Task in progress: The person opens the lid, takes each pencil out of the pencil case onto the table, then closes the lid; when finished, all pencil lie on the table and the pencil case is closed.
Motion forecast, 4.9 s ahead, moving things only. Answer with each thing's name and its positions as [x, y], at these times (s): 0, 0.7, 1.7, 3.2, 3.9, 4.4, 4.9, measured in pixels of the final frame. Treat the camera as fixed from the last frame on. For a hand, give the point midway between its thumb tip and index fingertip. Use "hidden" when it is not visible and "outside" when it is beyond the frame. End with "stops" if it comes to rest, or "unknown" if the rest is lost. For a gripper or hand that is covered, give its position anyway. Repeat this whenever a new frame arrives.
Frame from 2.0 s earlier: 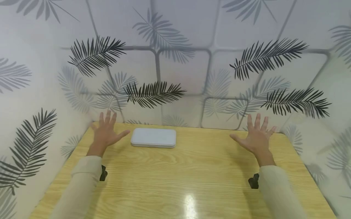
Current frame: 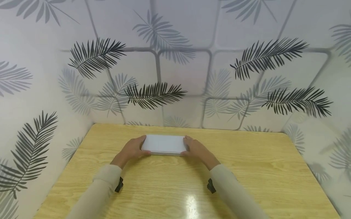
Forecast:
silver pencil case: [164, 145] [177, 154] [179, 157] [177, 158] [181, 153] stops
left hand: [152, 141] [162, 150] [164, 152] [164, 149] [162, 145] stops
right hand: [183, 143] [195, 155] [182, 158] [182, 148] [186, 132] [192, 138] [195, 149]

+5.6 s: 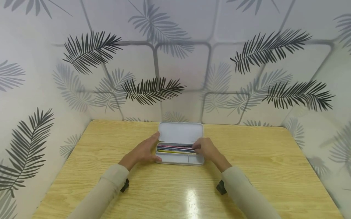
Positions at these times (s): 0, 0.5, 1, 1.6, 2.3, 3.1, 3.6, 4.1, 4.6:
black pencil: hidden hidden hidden [193, 133] [225, 146] [227, 149] stops
right hand: [193, 146] [194, 147] [195, 147] [202, 142] [223, 150] [223, 146] [198, 143] [190, 146] [189, 147]

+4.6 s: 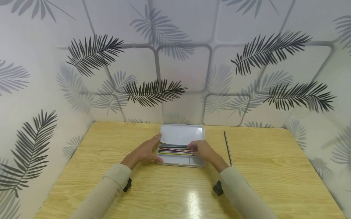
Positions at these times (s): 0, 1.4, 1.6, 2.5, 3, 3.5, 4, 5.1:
red pencil: [178, 150] [234, 144] [235, 149] stops
right hand: [190, 148] [230, 145] [232, 150] [229, 144] [208, 142] [196, 149] [192, 151] [200, 141]

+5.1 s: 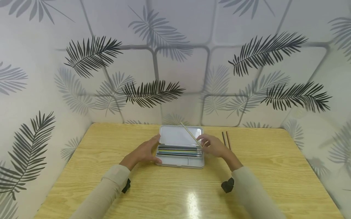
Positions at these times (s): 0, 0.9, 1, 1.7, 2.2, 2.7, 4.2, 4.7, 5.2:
yellow pencil: [192, 136] [234, 146] [235, 147] [235, 150] stops
teal pencil: hidden hidden hidden hidden hidden hidden [176, 151] [181, 139] [208, 138]
right hand: [199, 142] [231, 146] [232, 147] [232, 149] [205, 144] [193, 148] [189, 149] [190, 144] [207, 139]

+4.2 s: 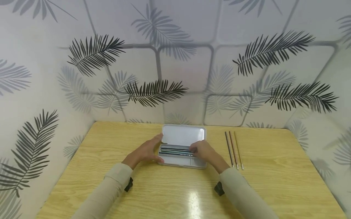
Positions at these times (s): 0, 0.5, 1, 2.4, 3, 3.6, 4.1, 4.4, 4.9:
teal pencil: [179, 151] [184, 139] [211, 138] [243, 149] stops
right hand: [191, 149] [193, 144] [210, 139] [240, 151] [220, 141] [194, 149] [191, 149] stops

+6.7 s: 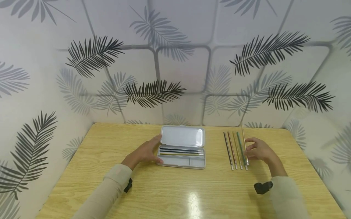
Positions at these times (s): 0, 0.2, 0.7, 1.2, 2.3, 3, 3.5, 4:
yellow pencil: [245, 144] [247, 148] stops
yellow pencil: [180, 155] [180, 155] [180, 155] [180, 155] [179, 154] [180, 143] [211, 130] [240, 137]
right hand: [240, 144] [244, 148] [244, 151] [215, 141] [193, 151] [194, 144] [213, 136] [236, 140]

